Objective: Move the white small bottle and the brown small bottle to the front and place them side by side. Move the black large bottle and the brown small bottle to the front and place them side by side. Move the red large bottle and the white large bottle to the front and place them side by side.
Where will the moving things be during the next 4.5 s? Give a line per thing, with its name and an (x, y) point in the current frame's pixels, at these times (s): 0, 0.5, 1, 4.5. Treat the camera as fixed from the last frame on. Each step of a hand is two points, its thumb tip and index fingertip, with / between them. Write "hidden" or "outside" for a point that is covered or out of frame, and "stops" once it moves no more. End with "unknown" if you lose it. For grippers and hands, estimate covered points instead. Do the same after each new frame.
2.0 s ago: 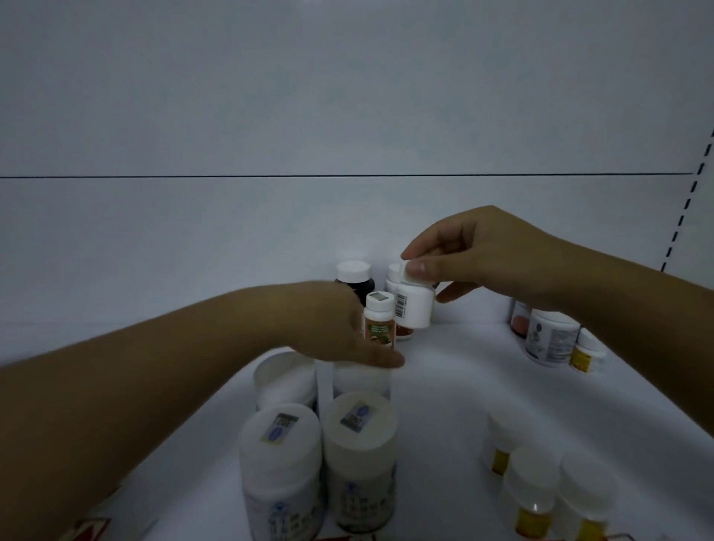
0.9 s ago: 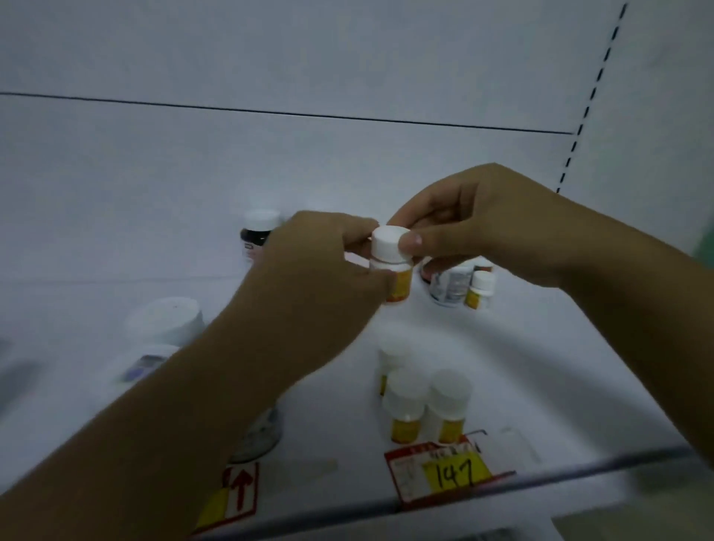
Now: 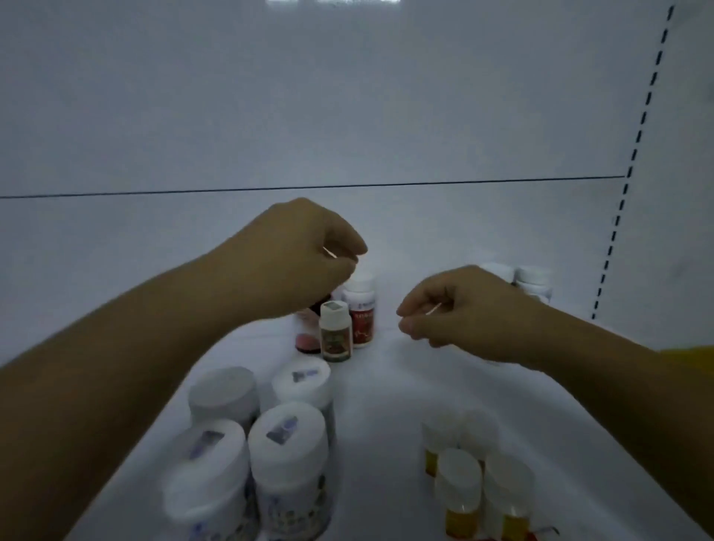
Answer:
large black bottle with pink label: (309, 327) (307, 310) (98, 279) hidden
small bottle with brown and green label: (335, 330) (331, 334) (186, 304) hidden
left hand: (348, 258)/(369, 248) (322, 292)/(317, 272) (113, 231)/(120, 214) (336, 280)/(351, 259)
right hand: (395, 323)/(395, 317) (324, 313)/(322, 301) (168, 268)/(169, 264) (486, 283)/(474, 280)

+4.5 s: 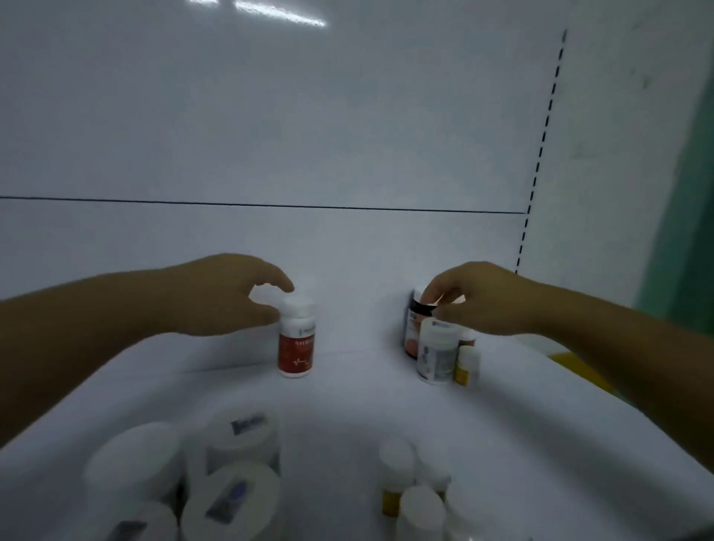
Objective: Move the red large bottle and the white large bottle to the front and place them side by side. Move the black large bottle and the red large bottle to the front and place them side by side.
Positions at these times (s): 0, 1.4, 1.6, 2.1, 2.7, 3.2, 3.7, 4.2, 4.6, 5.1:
large bottle with red label: (296, 337) (83, 304) (20, 322) outside outside outside outside stops
large white bottle: (437, 350) (198, 326) (171, 358) (164, 407) hidden hidden hidden hidden hidden hidden
left hand: (282, 310)/(297, 286) (79, 244)/(105, 204) (12, 254)/(39, 213) outside outside outside outside (345, 318)/(352, 293) (436, 300)/(443, 281) (442, 307)/(431, 288)
right hand: (431, 309)/(419, 305) (220, 304)/(192, 266) (192, 336)/(161, 312) (158, 374)/(136, 353) outside outside outside (385, 327)/(370, 297) (469, 280)/(469, 272) (449, 297)/(442, 288)

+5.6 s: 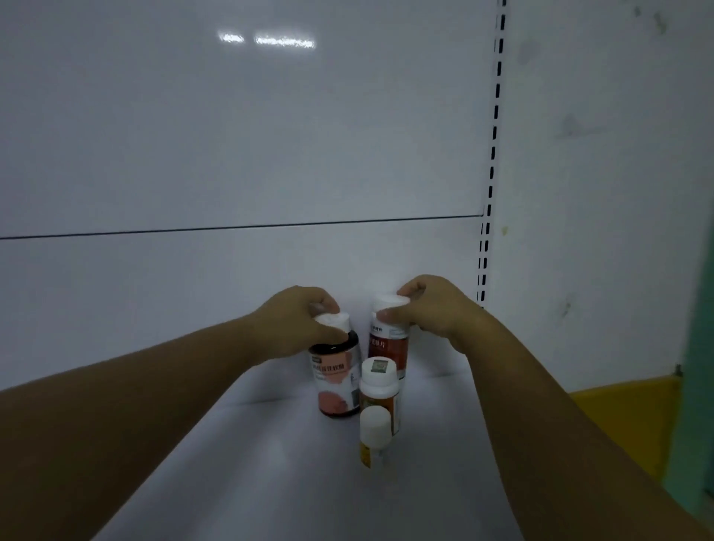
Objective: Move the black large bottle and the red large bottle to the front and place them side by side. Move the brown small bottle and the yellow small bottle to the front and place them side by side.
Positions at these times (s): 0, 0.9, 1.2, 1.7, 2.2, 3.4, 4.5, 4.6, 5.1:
large black bottle with pink label: (336, 366) hidden hidden hidden hidden outside stops
large bottle with red label: (389, 337) hidden hidden hidden hidden outside outside stops

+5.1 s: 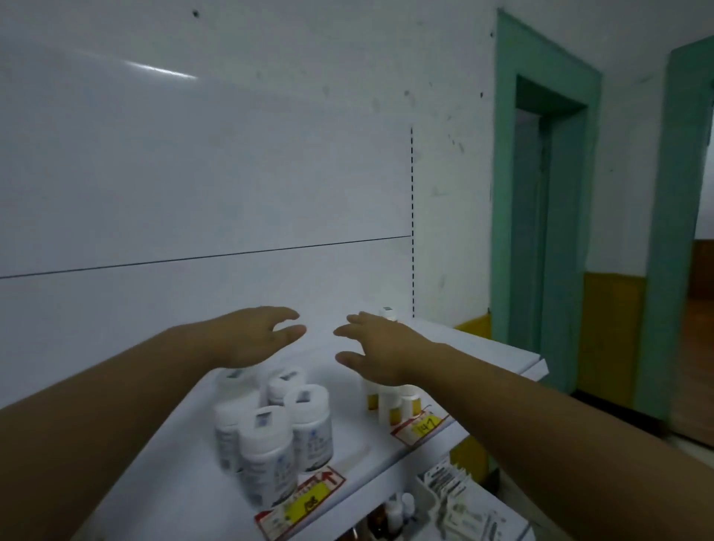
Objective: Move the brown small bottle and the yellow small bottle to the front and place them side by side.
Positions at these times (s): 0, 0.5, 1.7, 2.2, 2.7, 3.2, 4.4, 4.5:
small bottle with brown and green label: (387, 316) (387, 316) (391, 323) (392, 343) (358, 312) (45, 372) outside outside
small white bottle with yellow label: (394, 336) (394, 336) (386, 334) (369, 366) (374, 360) hidden hidden hidden
left hand: (305, 326)/(302, 312) (375, 292)/(368, 293) (382, 321)/(368, 324) (365, 360)/(346, 362) (290, 292)/(267, 312) outside outside outside/(16, 461)
right hand: (335, 352)/(332, 324) (405, 308)/(394, 299) (388, 313)/(384, 301) (389, 335)/(381, 322) (356, 305)/(347, 289) (41, 352)/(30, 331) (2, 394)/(34, 369) outside/(29, 369)

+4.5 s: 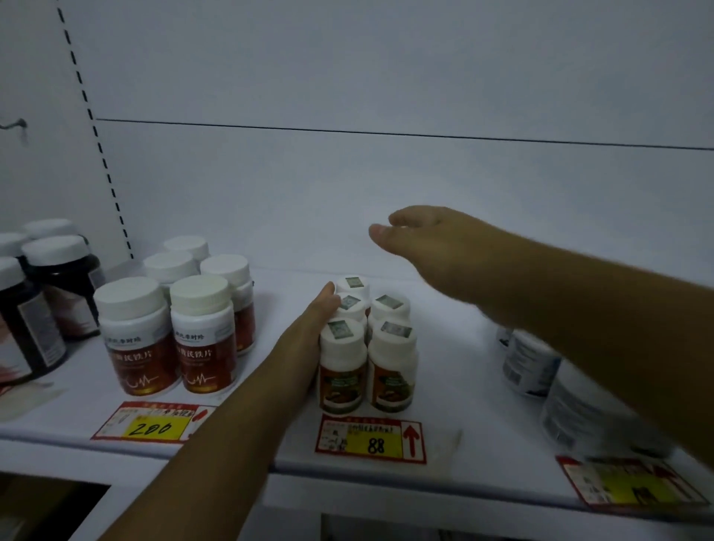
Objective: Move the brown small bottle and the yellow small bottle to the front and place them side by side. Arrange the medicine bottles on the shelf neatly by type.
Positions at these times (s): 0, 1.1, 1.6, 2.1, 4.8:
left hand: (342, 296)/(363, 286) (326, 255)/(349, 249) unknown
right hand: (372, 225)/(383, 212) (420, 229)/(421, 210) unknown

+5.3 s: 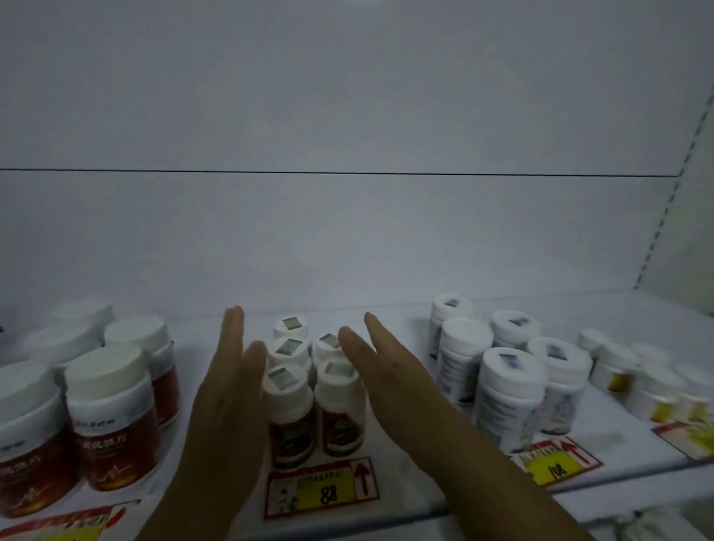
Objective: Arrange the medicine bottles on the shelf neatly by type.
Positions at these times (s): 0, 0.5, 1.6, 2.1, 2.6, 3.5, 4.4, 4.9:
small white bottle with yellow label: (694, 396) (694, 396) (694, 396) (694, 396) (694, 396) (694, 396) (693, 388) (661, 390)
right hand: (343, 325)/(357, 299) (575, 300)/(558, 281) (475, 270)/(455, 267) (446, 299)/(430, 291) (704, 306)/(668, 290) (647, 311)/(615, 311) outside/(659, 342) (682, 400)/(644, 340)

